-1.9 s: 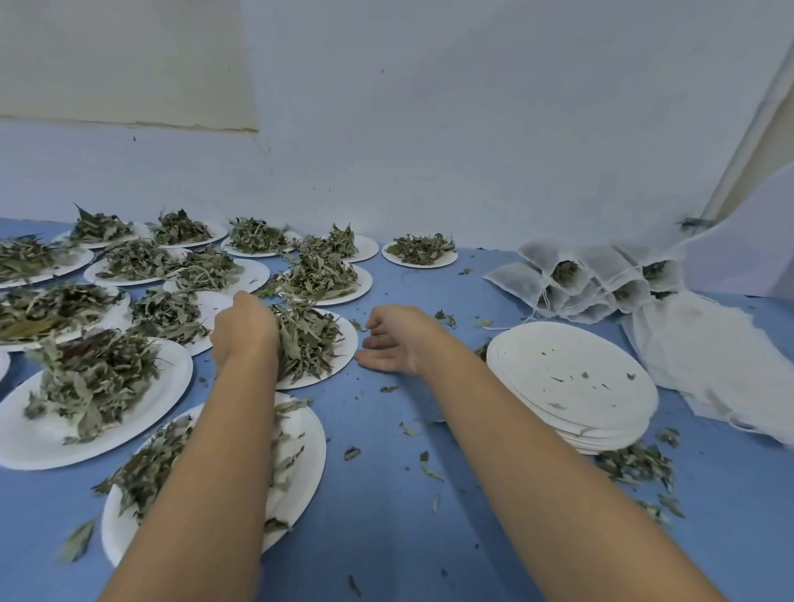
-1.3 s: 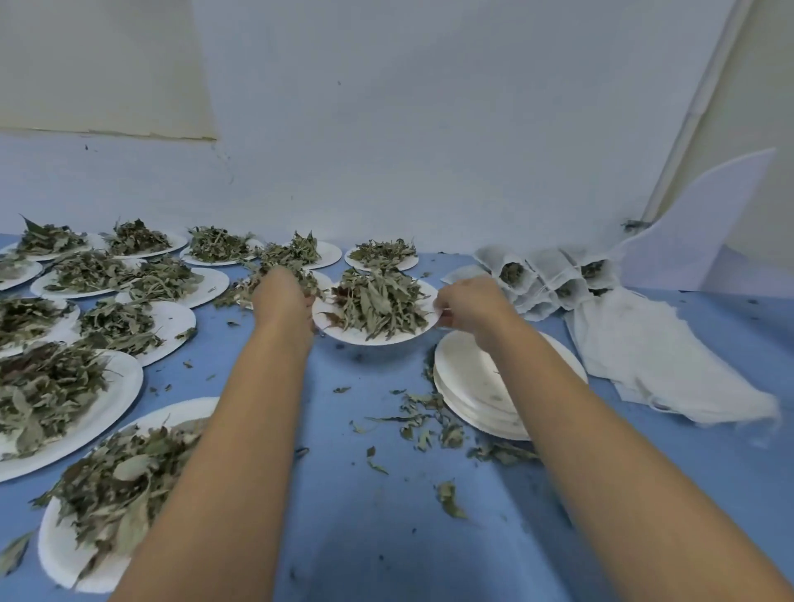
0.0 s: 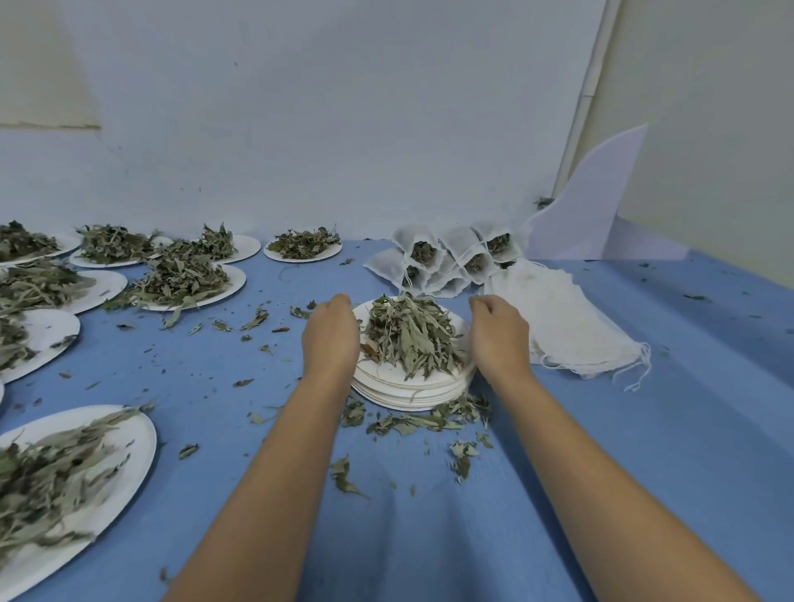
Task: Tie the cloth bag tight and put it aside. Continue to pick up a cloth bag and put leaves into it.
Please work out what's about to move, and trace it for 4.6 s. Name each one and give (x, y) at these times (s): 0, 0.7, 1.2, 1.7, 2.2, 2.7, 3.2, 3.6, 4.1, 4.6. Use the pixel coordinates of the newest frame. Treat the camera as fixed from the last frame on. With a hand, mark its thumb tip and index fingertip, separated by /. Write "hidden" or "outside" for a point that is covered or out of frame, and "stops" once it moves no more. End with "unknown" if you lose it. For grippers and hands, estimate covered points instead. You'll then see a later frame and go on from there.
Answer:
white drawstring cloth bag: (564, 317) (559, 312) (396, 221) (364, 247) (358, 248) (367, 252) (373, 253) (372, 260) (389, 251) (387, 265)
white drawstring cloth bag: hidden hidden hidden (479, 347) (482, 351) (489, 359) (525, 317) (553, 317) stops
left hand: (339, 300)/(350, 313) (379, 281)/(401, 266) (414, 228)/(409, 244) (335, 249)/(340, 245) (327, 255)/(328, 252) (339, 262)/(340, 254) (349, 263)/(346, 256) (348, 270)/(346, 263) (405, 238)/(387, 251) (375, 251)/(386, 256)
right hand: (484, 304)/(471, 300) (551, 342)/(538, 349) (434, 271)/(418, 249) (473, 269)/(454, 266) (478, 308)/(489, 307) (509, 352)/(506, 362) (551, 315)/(541, 306) (458, 253)/(433, 285) (392, 269)/(397, 270) (402, 269)/(395, 269)

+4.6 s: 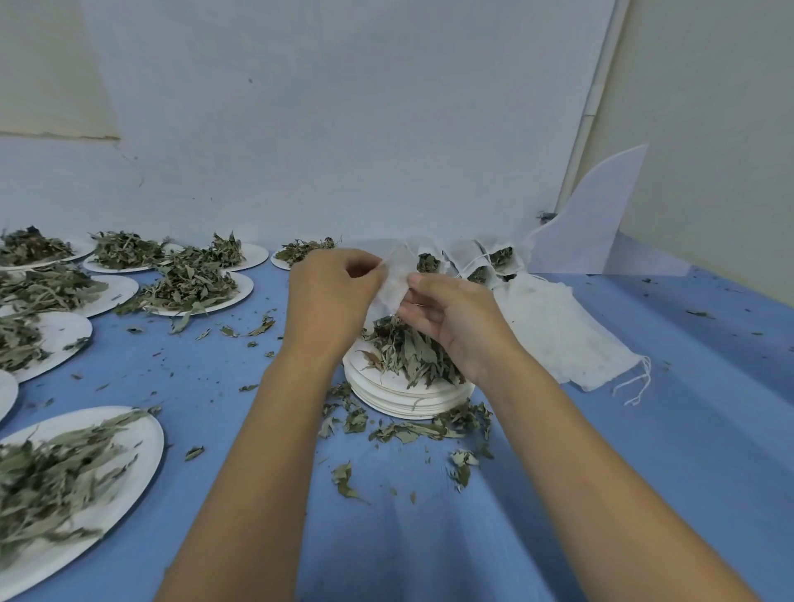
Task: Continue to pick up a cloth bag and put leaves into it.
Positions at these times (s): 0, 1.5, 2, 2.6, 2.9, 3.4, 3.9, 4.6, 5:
white drawstring cloth bag: (392, 276) (392, 320) (391, 296) (391, 294) (365, 291) stops
bunch of dried leaves: hidden hidden hidden hidden (416, 337) (408, 335) (415, 325) (413, 331) (421, 317)
left hand: (381, 261)/(391, 267) (400, 273)/(417, 252) (372, 245)/(370, 246) (376, 267)/(383, 270) (346, 258)/(356, 266) (348, 266)/(350, 272) (346, 269)/(348, 271) stops
right hand: (406, 280)/(400, 280) (398, 281)/(380, 271) (403, 282)/(391, 275) (371, 310)/(377, 271) (442, 271)/(437, 263) (413, 329)/(413, 323) (421, 295)/(420, 283) (418, 332)/(413, 306) (434, 295)/(428, 285)

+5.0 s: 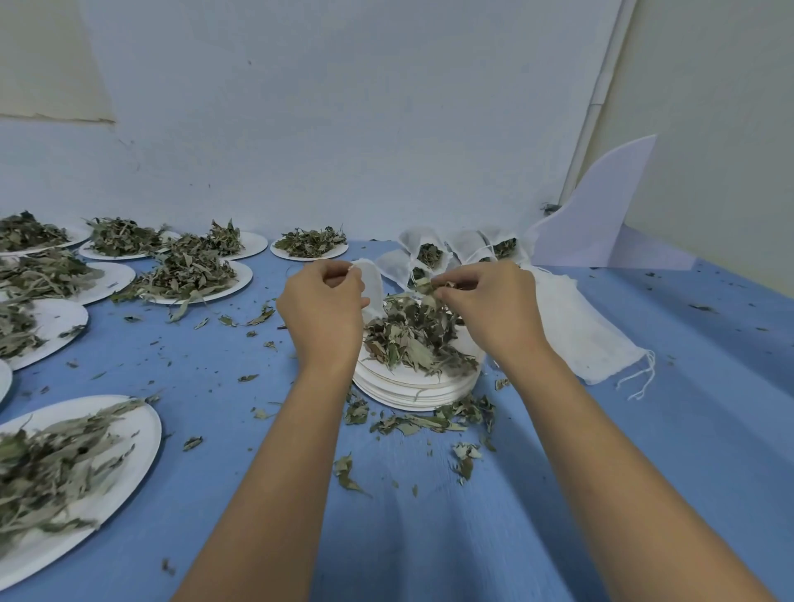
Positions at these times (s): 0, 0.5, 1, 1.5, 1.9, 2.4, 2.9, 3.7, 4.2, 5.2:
white drawstring cloth bag: (370, 284) (376, 288) (385, 286) (378, 277) (398, 267) (387, 266) (379, 259) (393, 258) (396, 254) (391, 268)
bunch of dried leaves: (424, 308) (416, 283) (417, 273) (405, 289) (415, 289) (407, 278) (401, 284) (403, 267) (409, 267) (406, 274)
left hand: (348, 264)/(351, 263) (363, 262)/(359, 266) (370, 263)/(367, 268) (392, 269)/(397, 261) (421, 277)/(408, 259) (412, 271)/(396, 253) (384, 267)/(381, 256) (415, 264)/(398, 252) (407, 270)/(394, 259) (427, 271)/(407, 259)
right hand: (438, 286)/(431, 275) (414, 271)/(417, 257) (415, 267)/(416, 249) (419, 278)/(411, 266) (425, 277)/(403, 273) (426, 286)/(393, 260) (425, 269)/(420, 252) (418, 267)/(409, 258) (425, 254)/(421, 241) (411, 258)/(413, 264)

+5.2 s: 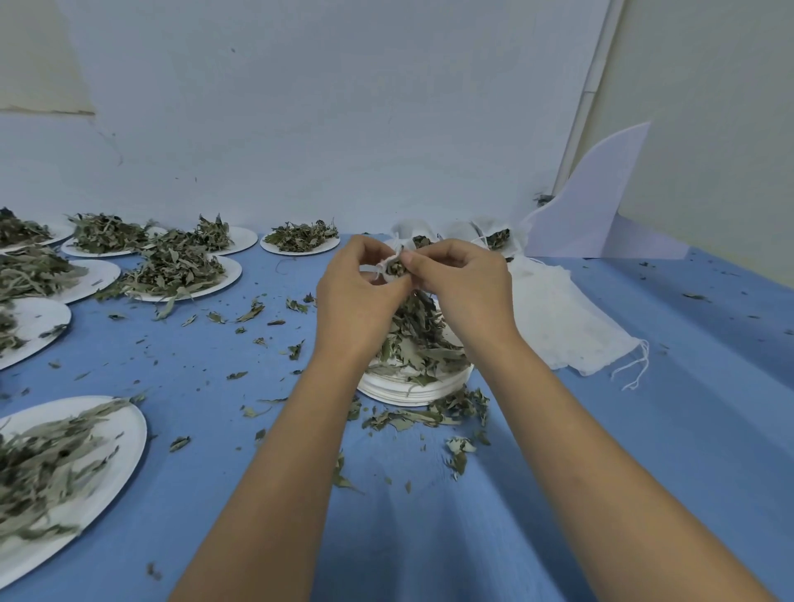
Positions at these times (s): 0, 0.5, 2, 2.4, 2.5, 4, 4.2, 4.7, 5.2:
white drawstring cloth bag: (381, 261) (369, 254) (384, 271) (387, 279) (391, 266) (370, 265) (369, 263) (362, 257) (357, 244)
bunch of dried leaves: (396, 267) hidden (377, 288) hidden hidden (369, 270) (371, 271) hidden hidden
bunch of dried leaves: hidden hidden hidden hidden hidden (420, 301) (422, 292) (410, 269) (410, 287)
left hand: (418, 263)/(397, 251) (369, 262)/(360, 254) (362, 258)/(363, 253) (370, 260)/(378, 260) (384, 260)/(394, 260) (351, 256)/(355, 245) (355, 258)/(357, 248) (362, 257)/(366, 247) (394, 254)/(409, 248)
right hand: (401, 250)/(403, 256) (380, 276)/(384, 277) (405, 265)/(400, 252) (384, 281)/(381, 280) (395, 275)/(390, 277) (426, 273)/(423, 265) (431, 271)/(428, 264) (414, 249)/(419, 237) (417, 264)/(417, 256)

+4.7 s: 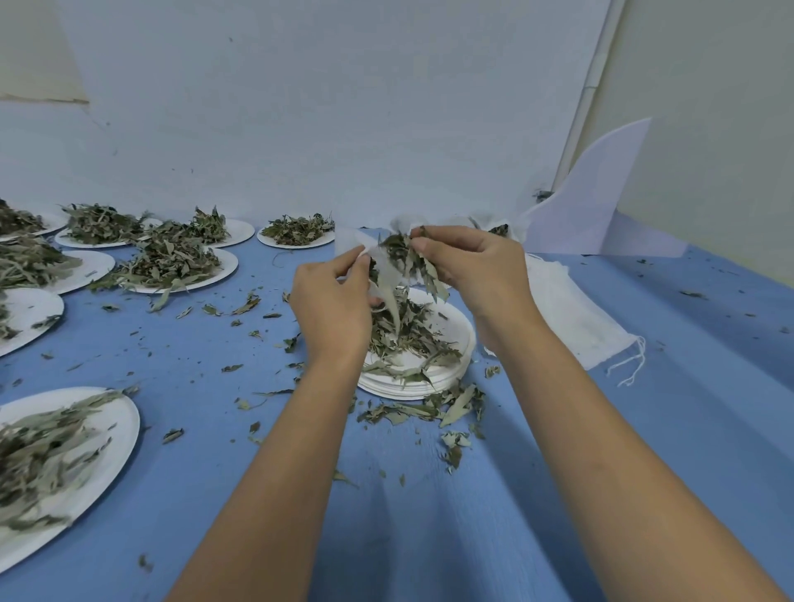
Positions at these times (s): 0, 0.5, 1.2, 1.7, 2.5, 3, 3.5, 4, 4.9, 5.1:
white drawstring cloth bag: (359, 249) (354, 236) (338, 244) (359, 239) (381, 235) (363, 238) (392, 255) (376, 256) (348, 260) (349, 264)
bunch of dried leaves: (407, 262) (407, 281) (408, 263) (400, 264) (397, 276) (367, 280) (395, 264) hidden hidden hidden
left hand: (359, 249)/(363, 240) (391, 247)/(407, 241) (422, 277)/(405, 243) (409, 277)/(402, 245) (393, 271)/(386, 249) (341, 250)/(336, 241) (391, 293)/(387, 249) (372, 281)/(356, 261) (330, 257)/(328, 249) (327, 241)/(313, 240)
right hand: (412, 242)/(416, 230) (414, 257)/(414, 250) (408, 249)/(413, 249) (405, 257)/(403, 251) (405, 260)/(402, 254) (372, 265)/(369, 268) (417, 256)/(413, 257) (383, 273)/(379, 275) (387, 282)/(396, 255) (362, 339)/(378, 291)

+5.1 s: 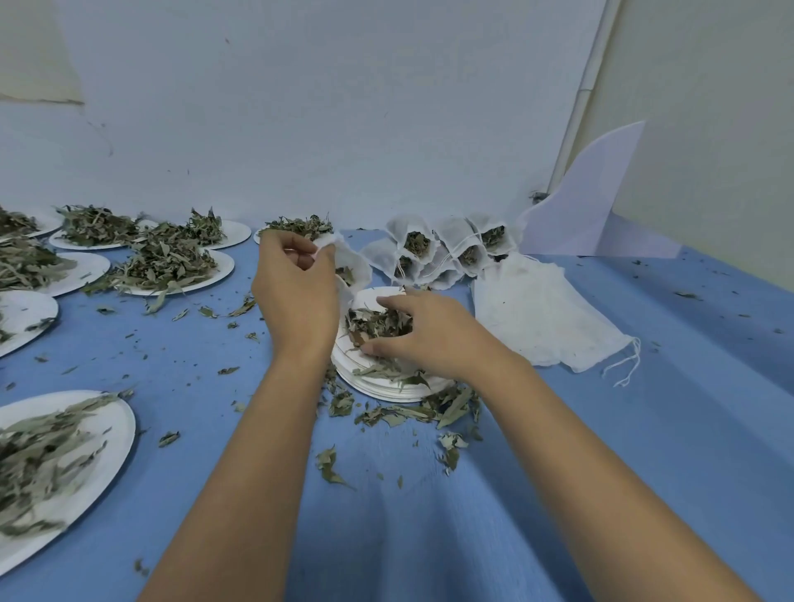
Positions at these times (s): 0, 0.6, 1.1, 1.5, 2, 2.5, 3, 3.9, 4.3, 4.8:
white drawstring cloth bag: (346, 266) (353, 269) (372, 269) (372, 265) (347, 248) (352, 230) (352, 240) (379, 254) (390, 255) (378, 269)
bunch of dried leaves: (387, 324) (397, 315) (417, 251) (392, 280) (413, 291) (419, 276) (405, 282) (395, 283) (400, 271) (379, 277)
left hand: (324, 243)/(310, 242) (333, 236)/(341, 243) (350, 241)/(361, 272) (370, 246)/(384, 258) (404, 264)/(416, 254) (418, 287)/(420, 245) (402, 272)/(400, 249) (382, 277)/(380, 260) (408, 283)/(402, 260) (379, 278)/(369, 267)
right hand: (359, 341)/(375, 293) (404, 307)/(393, 296) (428, 244)/(437, 227) (392, 272)/(392, 259) (415, 282)/(409, 296) (427, 269)/(414, 268) (420, 261)/(416, 248) (406, 265)/(405, 268) (419, 255)/(408, 250) (421, 267)/(420, 259)

